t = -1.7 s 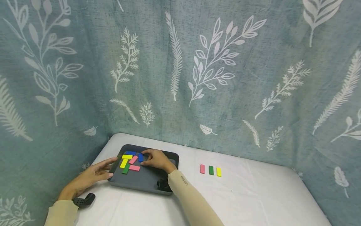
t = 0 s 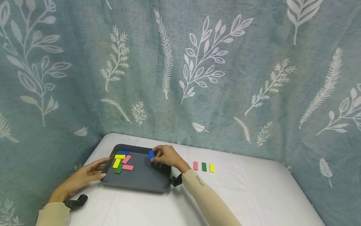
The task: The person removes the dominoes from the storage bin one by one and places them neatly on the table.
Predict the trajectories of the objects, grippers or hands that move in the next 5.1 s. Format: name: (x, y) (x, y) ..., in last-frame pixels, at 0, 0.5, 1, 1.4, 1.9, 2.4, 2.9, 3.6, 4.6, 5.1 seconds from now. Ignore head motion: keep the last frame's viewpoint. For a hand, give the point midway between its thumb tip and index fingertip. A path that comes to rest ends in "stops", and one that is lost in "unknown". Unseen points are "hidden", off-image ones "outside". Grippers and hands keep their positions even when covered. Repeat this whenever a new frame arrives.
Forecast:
blue domino: (151, 155) (160, 156) (171, 157) (180, 157) (194, 160) (207, 164) (219, 168) (223, 170) (220, 169) (219, 169)
right hand: (157, 154) (165, 155) (176, 156) (185, 156) (198, 159) (210, 163) (222, 167) (227, 168) (223, 167) (222, 164)

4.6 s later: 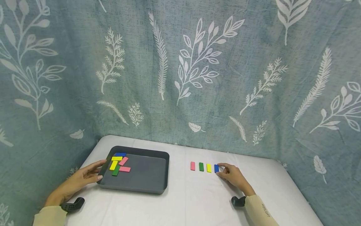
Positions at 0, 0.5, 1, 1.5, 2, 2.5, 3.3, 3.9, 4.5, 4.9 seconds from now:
right hand: (220, 167) (218, 163) (209, 159) (195, 155) (179, 152) (165, 153) (147, 155) (139, 154) (136, 157) (133, 159)

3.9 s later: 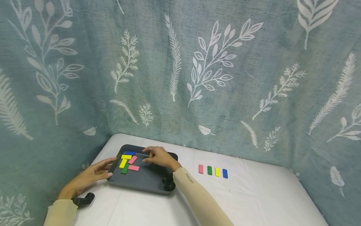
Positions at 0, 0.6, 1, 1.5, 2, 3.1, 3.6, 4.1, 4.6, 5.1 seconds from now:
pink domino: (133, 159) (133, 159) (133, 159) (132, 162) (132, 161) (135, 159) (140, 157) (151, 154) (164, 155) (178, 157)
right hand: (148, 155) (145, 157) (142, 159) (140, 160) (140, 159) (141, 157) (145, 156) (156, 153) (169, 154) (182, 156)

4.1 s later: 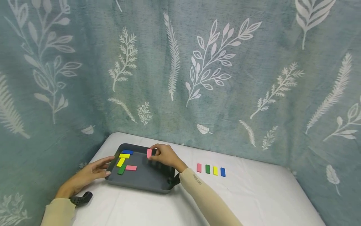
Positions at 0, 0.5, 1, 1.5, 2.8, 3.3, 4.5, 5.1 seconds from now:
pink domino: (149, 153) (163, 154) (177, 156) (188, 159) (217, 167) (227, 170) (232, 173) (232, 173)
right hand: (154, 152) (167, 153) (180, 155) (192, 158) (220, 166) (230, 168) (234, 171) (233, 165)

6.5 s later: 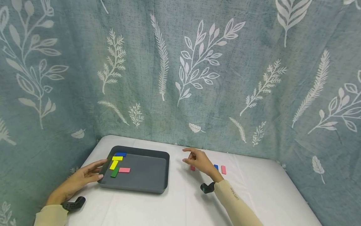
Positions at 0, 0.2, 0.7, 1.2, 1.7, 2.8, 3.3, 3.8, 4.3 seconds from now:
right hand: (187, 154) (181, 155) (167, 157) (153, 162) (140, 169) (134, 172) (134, 171) (135, 165) (134, 173)

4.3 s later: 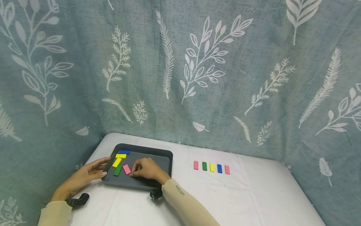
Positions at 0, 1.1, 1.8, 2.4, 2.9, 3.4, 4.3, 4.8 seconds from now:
pink domino: (127, 169) (128, 171) (138, 167) (154, 163) (167, 163) (180, 163) (207, 166) (220, 167)
right hand: (138, 171) (135, 169) (145, 166) (159, 163) (172, 162) (186, 162) (211, 165) (224, 167)

